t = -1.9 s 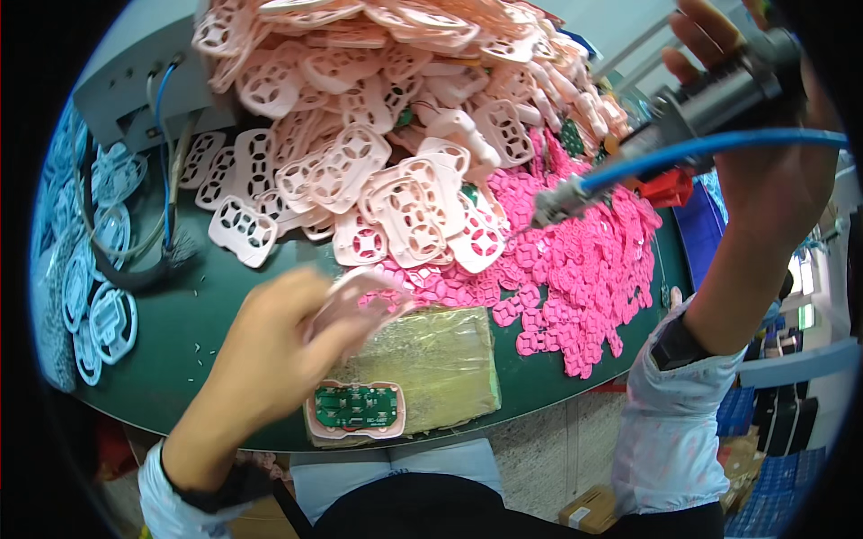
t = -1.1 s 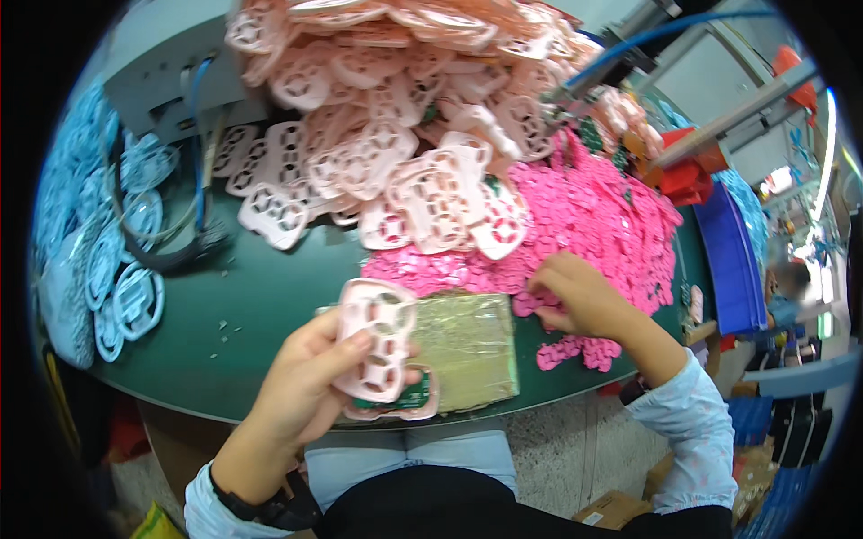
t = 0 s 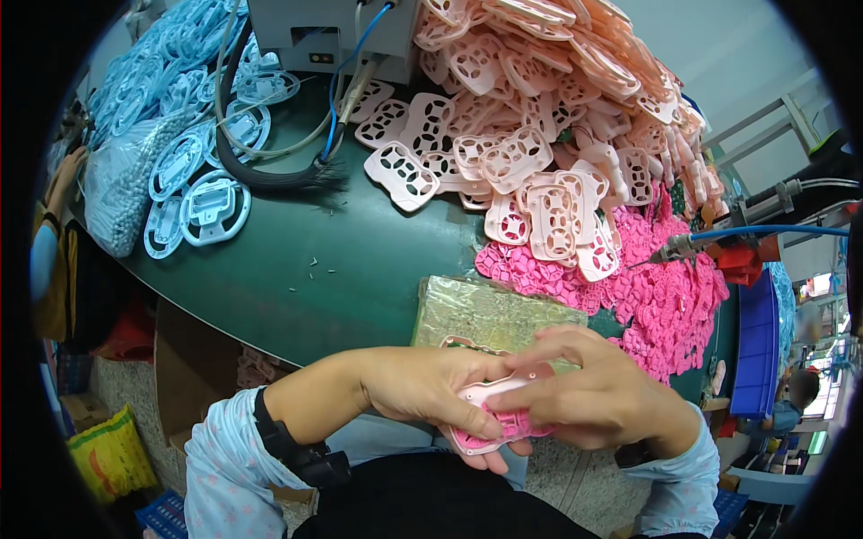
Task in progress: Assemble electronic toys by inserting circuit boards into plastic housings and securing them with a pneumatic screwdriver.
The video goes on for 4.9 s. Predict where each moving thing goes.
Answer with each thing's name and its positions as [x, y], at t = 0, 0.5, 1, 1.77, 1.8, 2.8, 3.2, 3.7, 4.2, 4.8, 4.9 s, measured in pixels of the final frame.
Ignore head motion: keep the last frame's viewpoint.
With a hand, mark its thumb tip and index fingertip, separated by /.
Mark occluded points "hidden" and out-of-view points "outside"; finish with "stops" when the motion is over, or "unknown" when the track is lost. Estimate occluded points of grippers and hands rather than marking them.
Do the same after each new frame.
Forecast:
pale pink perforated front cover: [502, 408] [512, 377] [527, 363] [517, 350] [514, 350] [533, 339] [492, 341] [482, 346] [490, 363] [480, 365] [475, 365]
bright pink rubber button pad: [510, 423] [514, 384] [537, 371] [515, 344] [512, 344] [526, 338] [509, 339] [486, 340] hidden hidden hidden
pale pink back housing with circuit board: [468, 345] [468, 345] [468, 345] [468, 345] [468, 345] [471, 354] [464, 358] [457, 343] [479, 364] [471, 365] [466, 364]
left hand: [501, 440]/[546, 395] [518, 404]/[530, 392] [526, 384]/[527, 372] [495, 342]/[515, 344] [494, 342]/[513, 343] [477, 382]/[470, 297] [474, 390]/[461, 301] [489, 388]/[474, 296] [470, 391]/[481, 326] [462, 394]/[474, 332] [458, 387]/[466, 325]
right hand: [539, 432]/[528, 415] [526, 377]/[529, 351] [559, 391]/[555, 329] [532, 372]/[543, 329] [527, 381]/[533, 341] [561, 345]/[522, 316] [507, 383]/[504, 333] [472, 388]/[481, 348] [522, 262]/[486, 289] [529, 246]/[496, 297] [519, 244]/[494, 299]

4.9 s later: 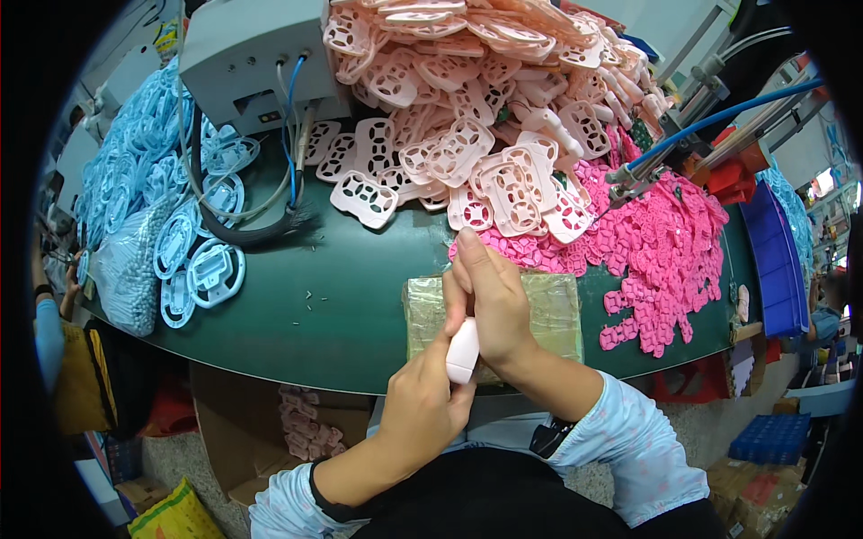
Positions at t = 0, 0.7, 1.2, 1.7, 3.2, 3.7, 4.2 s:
pneumatic screwdriver with blue hose: [719, 81] [719, 81] [719, 81] [719, 81] [628, 359] [648, 354] [671, 348]
pale pink perforated front cover: [467, 350] [494, 351] [462, 325] [499, 335] hidden hidden hidden
pale pink back housing with circuit board: [458, 352] [498, 359] [468, 346] [497, 332] [485, 336] [473, 330] [472, 330]
left hand: [464, 376]/[452, 316] [473, 389]/[472, 342] [444, 326]/[458, 319] [474, 354]/[486, 316] [508, 408]/[496, 325] [530, 383]/[525, 338] [515, 368]/[524, 354]
right hand: [470, 229]/[465, 285] [557, 285]/[508, 318] [498, 311]/[496, 289] [502, 355]/[499, 318] [811, 341]/[821, 218] unknown

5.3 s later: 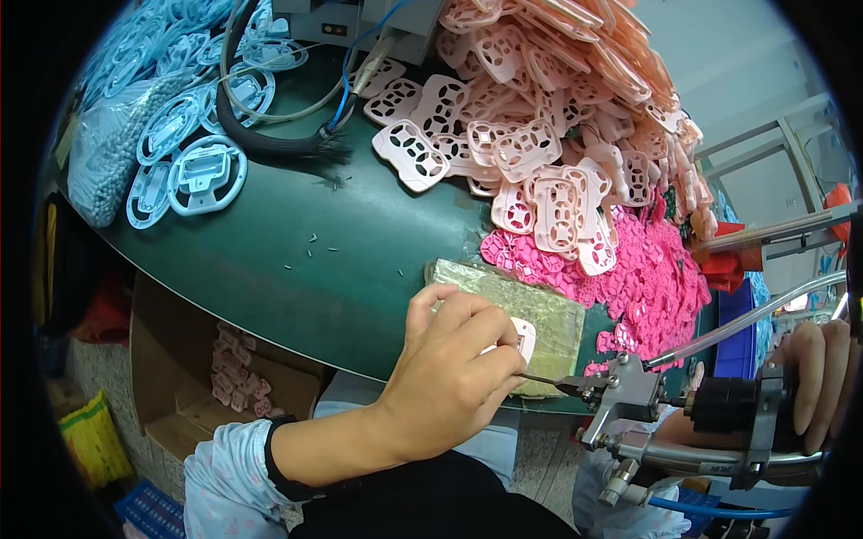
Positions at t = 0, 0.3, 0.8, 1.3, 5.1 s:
pneumatic screwdriver with blue hose: [735, 404] [696, 404] [661, 388] [703, 360] [632, 306]
pale pink back housing with circuit board: [496, 337] [506, 343] [508, 345] [510, 348] [500, 342]
left hand: [506, 386]/[515, 367] [489, 378]/[519, 329] [484, 374]/[516, 329] [484, 374]/[511, 328] [516, 412]/[528, 376]

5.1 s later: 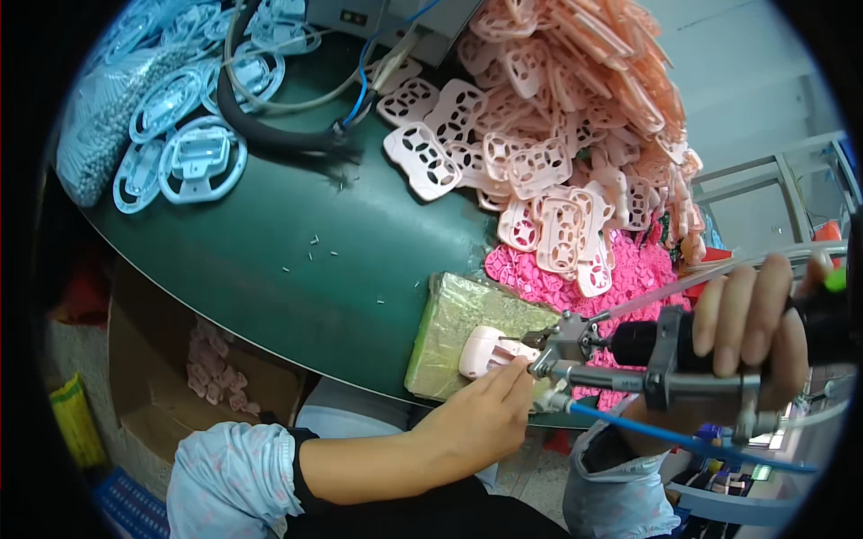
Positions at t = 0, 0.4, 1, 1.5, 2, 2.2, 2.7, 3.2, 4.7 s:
pneumatic screwdriver with blue hose: [654, 344] [780, 338] [774, 293] [757, 269] [781, 229] stops
pale pink perforated front cover: hidden hidden hidden hidden [484, 402] [407, 449] hidden hidden hidden
pale pink back housing with circuit board: [499, 357] [521, 372] [456, 350] [439, 366] [482, 412] [405, 453] hidden hidden hidden
left hand: [512, 427]/[524, 392] [502, 393]/[511, 367] [461, 384]/[471, 333] [436, 394]/[443, 333] [467, 367]/[474, 392] [410, 388]/[405, 385] [276, 364]/[275, 329] [334, 362]/[346, 332] [500, 371]/[495, 318]

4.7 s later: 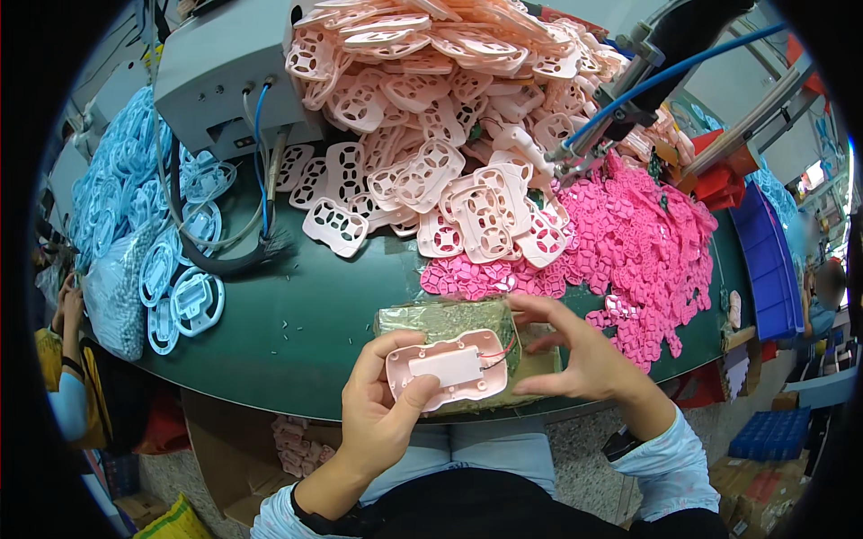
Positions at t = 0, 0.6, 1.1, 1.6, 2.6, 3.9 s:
pale pink back housing with wires: [446, 369] [447, 376] [464, 384] [464, 384] [462, 384] [459, 374]
green circuit board: [514, 330] [541, 322] [469, 335] [482, 375] [480, 441] [489, 423]
left hand: [434, 381]/[417, 335] [437, 379]/[427, 342] [453, 355]/[448, 339] [453, 391]/[455, 368] [450, 436]/[459, 427] [460, 422]/[469, 410]
right hand: [516, 387]/[511, 299] [547, 334]/[548, 298] [483, 372]/[481, 311] [505, 402]/[497, 390] [516, 402]/[505, 388] [517, 418]/[507, 389]

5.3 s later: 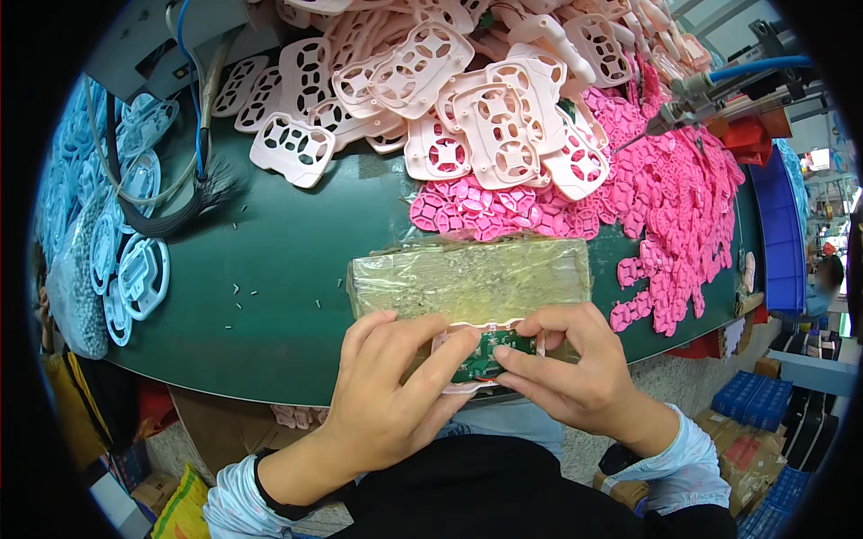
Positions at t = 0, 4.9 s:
pale pink back housing with wires: [485, 356] [478, 376]
left hand: [460, 396]/[471, 338] [492, 376]/[494, 310]

